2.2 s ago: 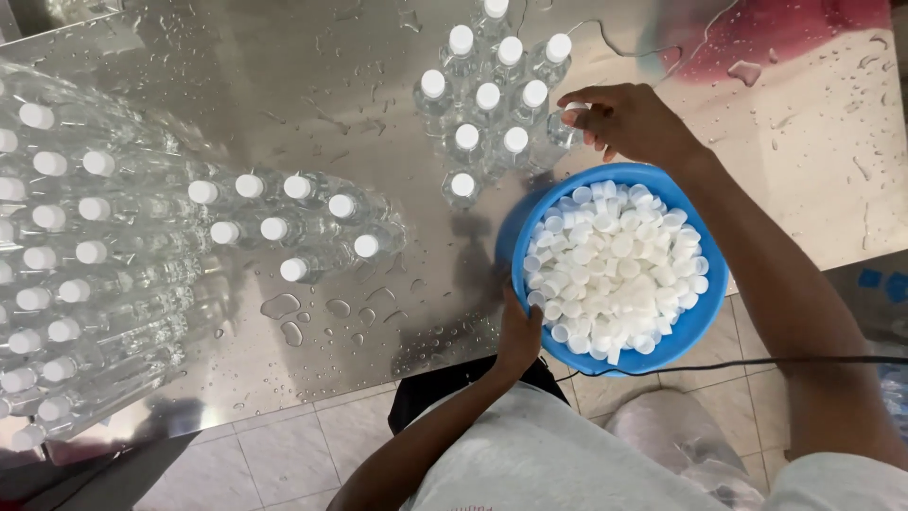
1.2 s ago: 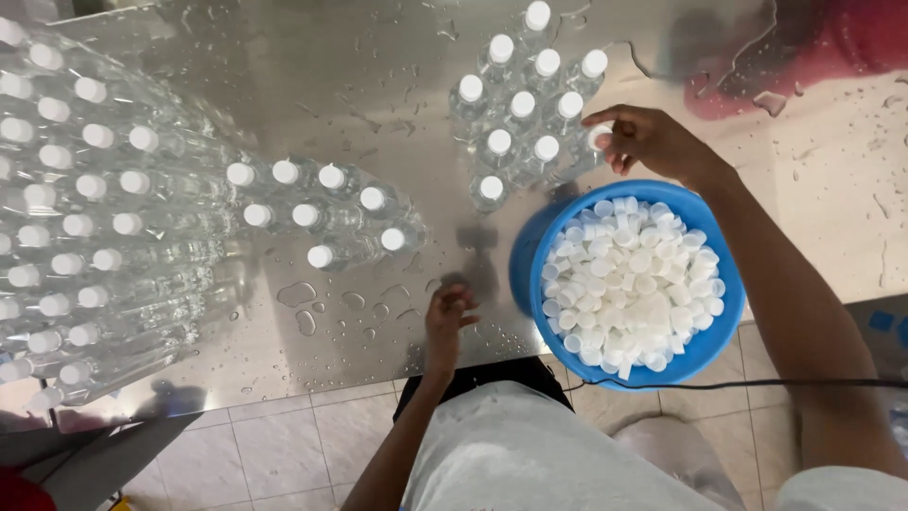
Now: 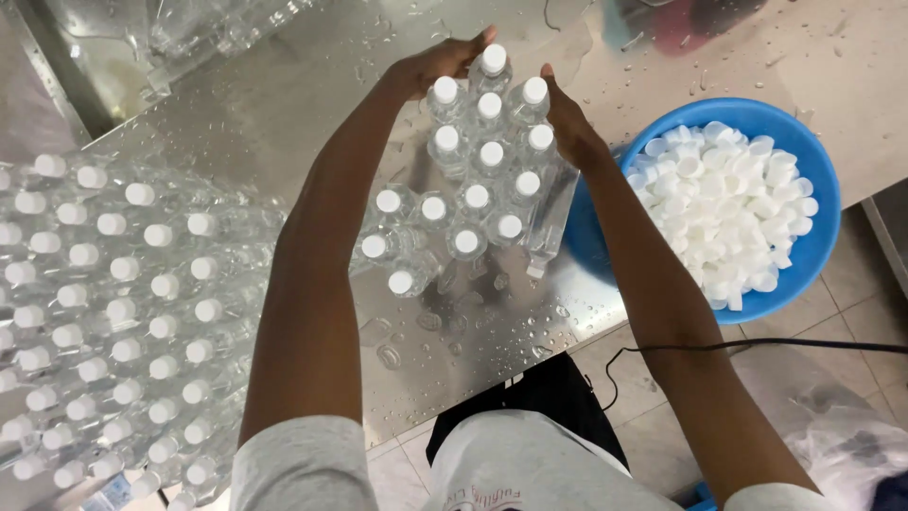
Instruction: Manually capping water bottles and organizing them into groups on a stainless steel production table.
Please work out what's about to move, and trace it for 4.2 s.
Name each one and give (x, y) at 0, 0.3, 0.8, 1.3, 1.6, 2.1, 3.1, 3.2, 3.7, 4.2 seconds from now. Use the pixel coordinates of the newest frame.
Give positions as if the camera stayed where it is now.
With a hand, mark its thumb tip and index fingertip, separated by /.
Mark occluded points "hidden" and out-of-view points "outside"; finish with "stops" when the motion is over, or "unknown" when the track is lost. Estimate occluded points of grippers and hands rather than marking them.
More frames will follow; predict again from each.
cluster of capped water bottles: (490, 159) (499, 143) (500, 142) (471, 180) (468, 179) (473, 190) (498, 273) (496, 264) stops
clear white-capped water bottle: (550, 220) (574, 209) (570, 236) (573, 201) (573, 200) (557, 207) (589, 293) stops
clear white-capped water bottle: hidden hidden hidden hidden hidden (381, 276) (428, 358) (415, 358) (407, 387) (389, 411)
left hand: (492, 26)/(508, 50) (461, 29)/(481, 47) (280, 113)/(322, 102) (328, 127)/(379, 109) (371, 106)/(411, 80) (417, 112)/(459, 86) (382, 332)/(374, 308) (416, 368)/(393, 339) (425, 390)/(403, 364) (405, 413)/(402, 383)
right hand: (559, 72)/(560, 59) (585, 233)/(548, 198) (550, 266)/(576, 212) (630, 178)/(591, 137) (574, 46)/(514, 37) (543, 125)/(502, 73) (592, 166)/(536, 181) (607, 168)/(543, 161) (747, 231)/(713, 199) (406, 402)/(391, 382)

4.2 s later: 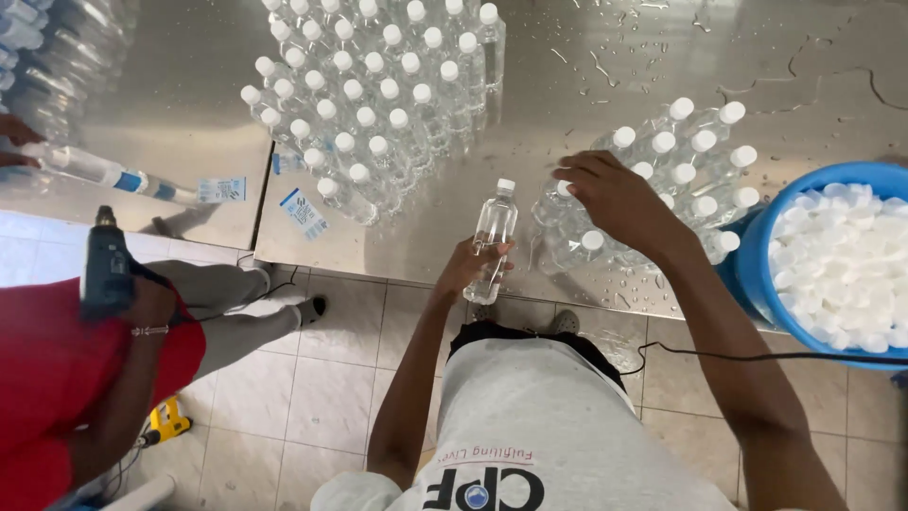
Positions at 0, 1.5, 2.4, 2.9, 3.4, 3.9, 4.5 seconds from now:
clear white-capped water bottle: (491, 244) (413, 241) (364, 210) stops
clear white-capped water bottle: hidden hidden (493, 236) (482, 229) (487, 234) (472, 268) (443, 224)
left hand: (507, 249)/(506, 238) (439, 255)/(401, 231) (510, 276)/(507, 229) (493, 227)/(500, 227) (496, 254)/(500, 225) (477, 285)/(488, 267) (454, 239)/(436, 203)
right hand: (568, 192)/(559, 178) (443, 201)/(466, 232) (499, 211)/(499, 189) (528, 179)/(523, 166) (515, 184)/(544, 202) (514, 226)/(533, 229) (444, 190)/(468, 197)

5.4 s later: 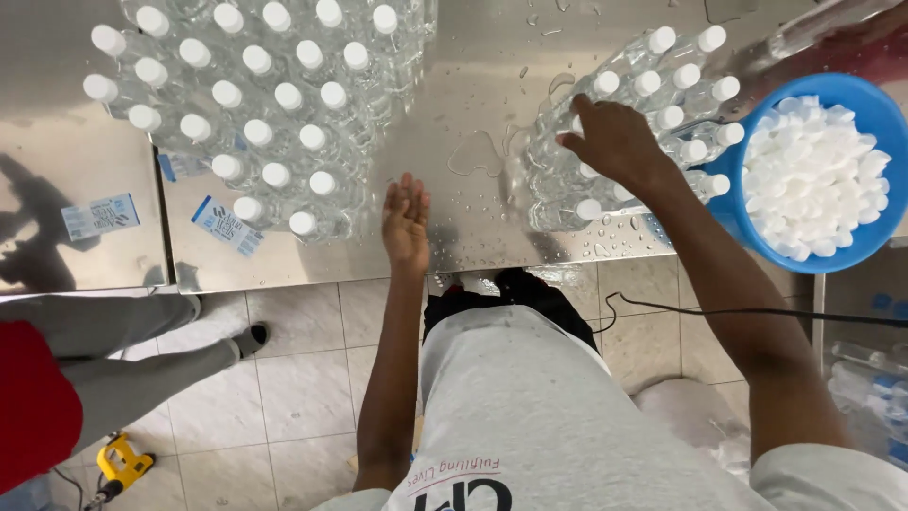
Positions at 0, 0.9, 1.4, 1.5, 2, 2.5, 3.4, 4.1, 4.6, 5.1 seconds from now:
clear white-capped water bottle: (565, 139) (462, 202) (484, 208) (483, 221) (466, 187) (366, 171) (361, 154) stops
clear white-capped water bottle: hidden hidden hidden hidden hidden hidden (494, 171) (470, 205) (480, 223) (460, 171)
left hand: (408, 198)/(397, 182) (491, 205)/(480, 199) (500, 242)/(485, 198) (500, 252)/(496, 207) (470, 228)/(449, 184) (422, 209)/(434, 214) (518, 205)/(492, 147) (487, 211)/(487, 181) (489, 257)/(505, 209) (448, 207)/(445, 159)
right hand: (562, 139)/(575, 116) (517, 139)/(504, 127) (507, 155)/(538, 167) (507, 167)/(536, 169) (481, 142)/(510, 164) (343, 172)/(348, 146) (529, 123)/(530, 101) (500, 132)/(483, 126) (512, 169)/(518, 153) (494, 149)/(514, 156)

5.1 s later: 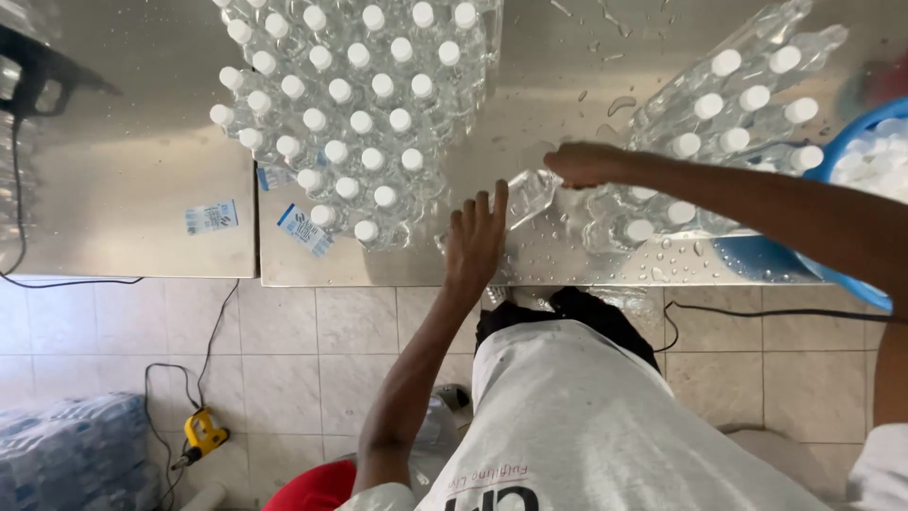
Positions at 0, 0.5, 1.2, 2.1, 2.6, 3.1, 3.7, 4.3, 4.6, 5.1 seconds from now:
clear white-capped water bottle: (514, 203) (452, 168) (446, 163) stops
clear white-capped water bottle: hidden hidden (617, 166) (517, 234) (527, 249) (535, 270) (505, 184) hidden hidden hidden
clear white-capped water bottle: (614, 234) (614, 234) (614, 234) (614, 234) (614, 234) (614, 234) (614, 234) (618, 253) (555, 254) (512, 260)
left hand: (499, 237)/(498, 192) (495, 205)/(503, 192) (556, 211)/(552, 178) (537, 236)/(534, 217) (541, 276)/(535, 227) (545, 288)/(545, 250) (540, 224)/(491, 185) (634, 276)/(603, 232) (570, 259)/(558, 231) (517, 241)/(528, 234)
right hand: (547, 183)/(566, 191) (437, 162)/(440, 143) (616, 148)/(634, 140) (552, 170)/(538, 153) (567, 193)/(583, 187) (581, 206)/(605, 220) (490, 155)/(501, 147) (578, 148)/(576, 143) (640, 183)/(630, 175) (569, 193)/(562, 186)

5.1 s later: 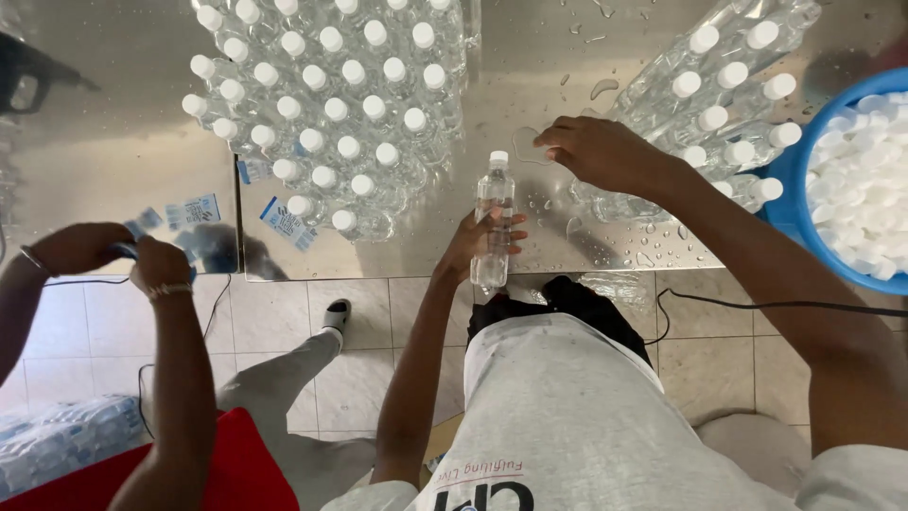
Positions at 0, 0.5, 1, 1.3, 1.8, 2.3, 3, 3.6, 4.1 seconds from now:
clear white-capped water bottle: (492, 227) (511, 242) (506, 290) (536, 194) (514, 131) hidden hidden hidden hidden
clear white-capped water bottle: hidden hidden hidden hidden (601, 173) (601, 173) (516, 194) (505, 226) (501, 294)
left hand: (498, 209)/(510, 202) (525, 253)/(535, 208) (500, 300)/(544, 272) (543, 228)/(512, 181) (543, 166)/(493, 118) (610, 200)/(581, 152) (520, 183)/(527, 182) (516, 233)/(528, 216) (494, 303)/(516, 309)
right hand: (547, 154)/(541, 148) (549, 159)/(567, 176) (563, 263)/(563, 224) (549, 142)/(592, 178) (501, 93)/(522, 94) (488, 51)/(494, 17) (605, 136)/(601, 134) (547, 177)/(545, 170) (541, 272)/(554, 238)

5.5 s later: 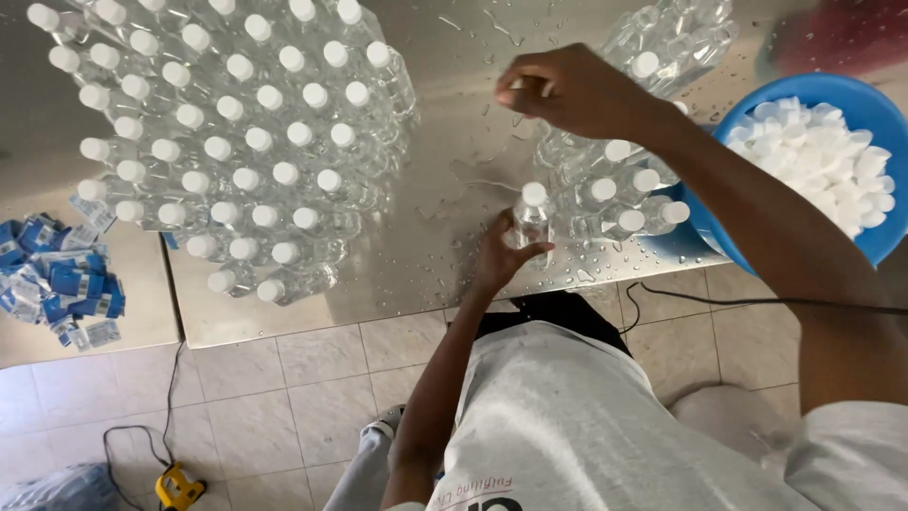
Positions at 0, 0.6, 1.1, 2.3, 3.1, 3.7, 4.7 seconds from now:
clear white-capped water bottle: (532, 227) (446, 254) (449, 287) (345, 286) (313, 290) stops
clear white-capped water bottle: hidden hidden hidden hidden (519, 190) (435, 265) (456, 305)
left hand: (548, 246)/(520, 208) (450, 241)/(463, 236) (468, 306)/(459, 259) (370, 282)/(354, 285) (471, 253)/(453, 223) (442, 252)/(447, 240) (477, 325)/(481, 284)
right hand: (498, 99)/(496, 100) (504, 191)/(494, 181) (480, 225)/(517, 240) (311, 293)/(320, 274) (510, 171)/(532, 159) (472, 214)/(473, 199) (495, 246)/(525, 253)

